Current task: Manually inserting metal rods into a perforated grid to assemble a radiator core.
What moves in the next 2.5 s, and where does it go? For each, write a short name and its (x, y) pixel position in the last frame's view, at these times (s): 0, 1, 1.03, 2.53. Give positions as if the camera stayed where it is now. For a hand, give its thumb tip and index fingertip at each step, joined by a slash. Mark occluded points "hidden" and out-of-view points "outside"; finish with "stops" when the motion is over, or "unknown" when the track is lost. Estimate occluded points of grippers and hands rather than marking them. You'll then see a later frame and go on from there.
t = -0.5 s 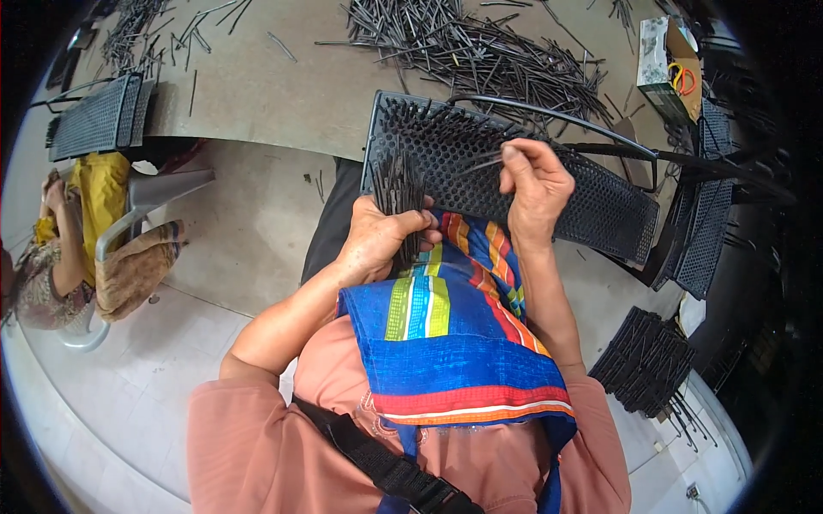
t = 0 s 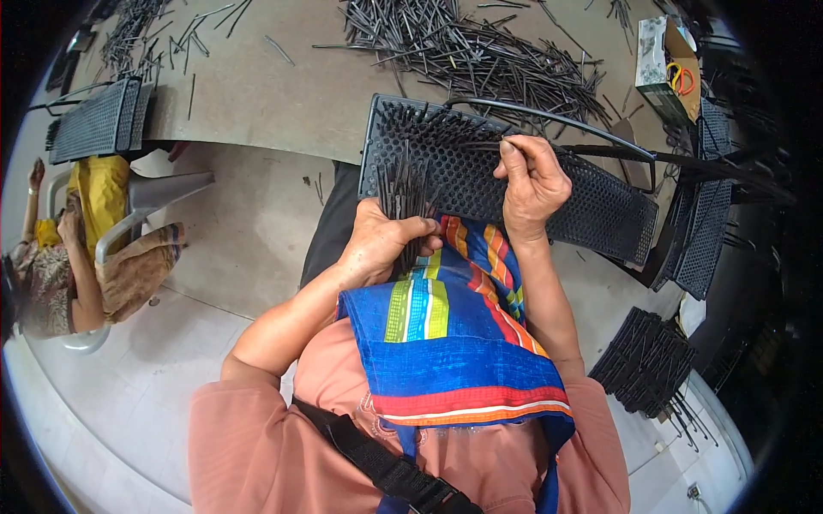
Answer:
bundle of thin black rods: (405, 208) (417, 227) (417, 228) (411, 231)
single thin black rod: hidden (435, 210) (435, 212) (463, 233)
left hand: (431, 221)/(432, 216) (444, 234)/(451, 225) (443, 236)/(451, 228) (437, 235)/(439, 234)
right hand: (503, 144)/(506, 140) (442, 214)/(442, 209) (443, 216)/(442, 214) (473, 214)/(469, 212)

